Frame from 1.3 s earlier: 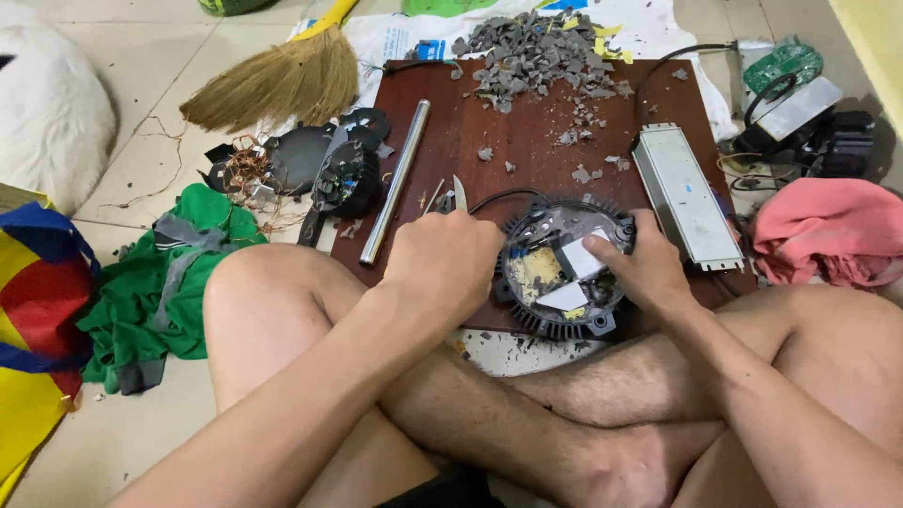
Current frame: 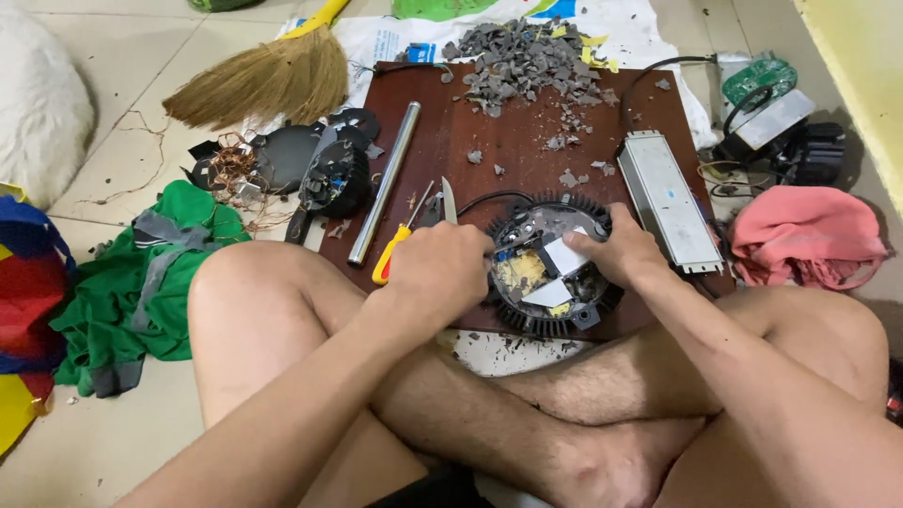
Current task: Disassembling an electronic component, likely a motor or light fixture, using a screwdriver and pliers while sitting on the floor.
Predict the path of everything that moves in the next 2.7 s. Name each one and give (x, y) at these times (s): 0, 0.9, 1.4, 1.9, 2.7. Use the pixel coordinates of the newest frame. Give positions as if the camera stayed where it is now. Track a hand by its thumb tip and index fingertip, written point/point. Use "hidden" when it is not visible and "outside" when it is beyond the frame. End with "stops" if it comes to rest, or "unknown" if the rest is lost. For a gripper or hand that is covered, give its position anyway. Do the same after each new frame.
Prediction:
round black finned light housing: (553, 265) (555, 268) (564, 272) stops
thin metal-shaft screwdriver: (495, 250) (492, 244) (492, 245) (494, 238) (480, 239)
left hand: (474, 264)/(482, 268) (460, 255)/(466, 263) (464, 246)/(473, 257) (473, 237)/(482, 242) (465, 236)/(466, 236)
right hand: (564, 237)/(599, 216) (563, 239)/(594, 215) (573, 239)/(596, 208) (571, 238)/(593, 208) (565, 226)/(577, 195)

